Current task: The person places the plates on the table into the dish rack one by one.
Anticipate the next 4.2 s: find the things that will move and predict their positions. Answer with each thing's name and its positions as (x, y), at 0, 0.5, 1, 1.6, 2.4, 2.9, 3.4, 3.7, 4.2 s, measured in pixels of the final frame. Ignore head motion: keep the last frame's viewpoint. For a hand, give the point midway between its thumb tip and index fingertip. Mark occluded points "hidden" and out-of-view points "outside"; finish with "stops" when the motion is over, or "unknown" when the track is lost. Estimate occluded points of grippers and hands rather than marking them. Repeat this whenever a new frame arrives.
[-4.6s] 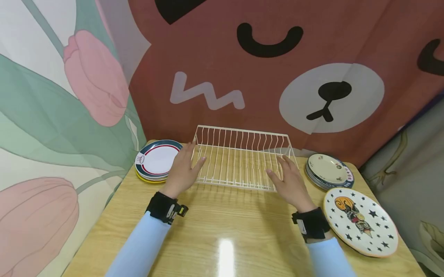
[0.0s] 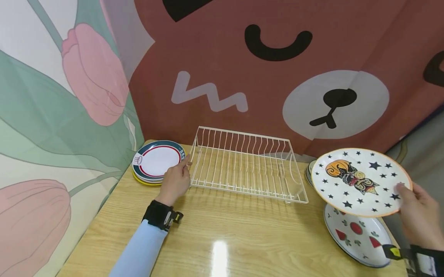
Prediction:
orange-rimmed plate with stars and cartoon: (361, 182) (334, 162) (314, 157) (299, 162) (292, 165) stops
right hand: (403, 180) (369, 149) (339, 137) (319, 141) (309, 144) (310, 146) (315, 147) (316, 148) (325, 151)

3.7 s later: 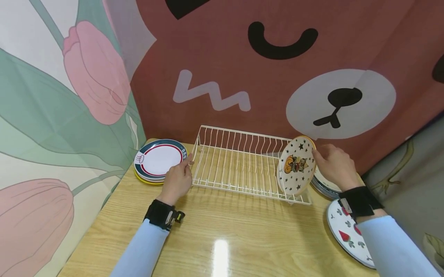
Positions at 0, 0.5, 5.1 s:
orange-rimmed plate with stars and cartoon: (296, 165) (303, 138) (303, 138)
right hand: (320, 148) (329, 151) unknown

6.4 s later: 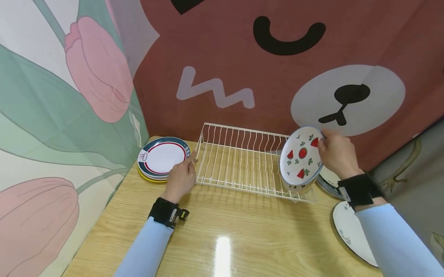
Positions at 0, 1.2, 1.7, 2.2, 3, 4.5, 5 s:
white plate with watermelon pattern: (302, 157) (294, 164) stops
dark-rimmed white floral plate: (350, 231) (350, 231) (350, 231) (350, 231) (350, 231) (350, 231) (371, 235)
right hand: (322, 137) (315, 146) (314, 145) (316, 146) (344, 154) (413, 253) (403, 261)

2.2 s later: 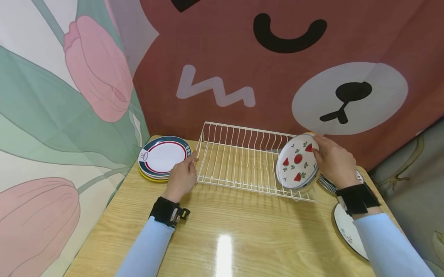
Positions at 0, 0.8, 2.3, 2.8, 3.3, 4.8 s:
dark-rimmed white floral plate: (348, 230) (348, 230) (348, 230) (374, 234) hidden hidden
right hand: (317, 144) (346, 153) (416, 252) (406, 260) unknown

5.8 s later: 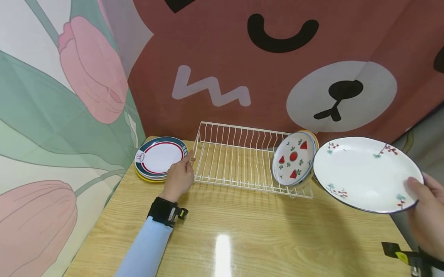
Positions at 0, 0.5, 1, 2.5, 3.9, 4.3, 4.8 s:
dark-rimmed white floral plate: (368, 175) (322, 153) (299, 155) (285, 161) stops
right hand: (411, 168) (356, 139) (322, 136) (304, 148) (306, 140) (327, 138) (363, 147)

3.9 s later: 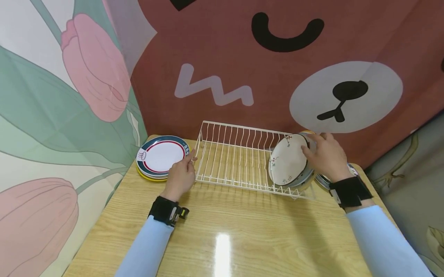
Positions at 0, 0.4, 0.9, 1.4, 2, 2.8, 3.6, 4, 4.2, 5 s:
small cream patterned plate: (336, 171) (336, 171) (336, 171) (336, 171) (336, 168) (338, 169) (341, 170) (349, 168) (356, 163) (326, 144)
right hand: (309, 141) (331, 139) (367, 149) (364, 163) (356, 179) unknown

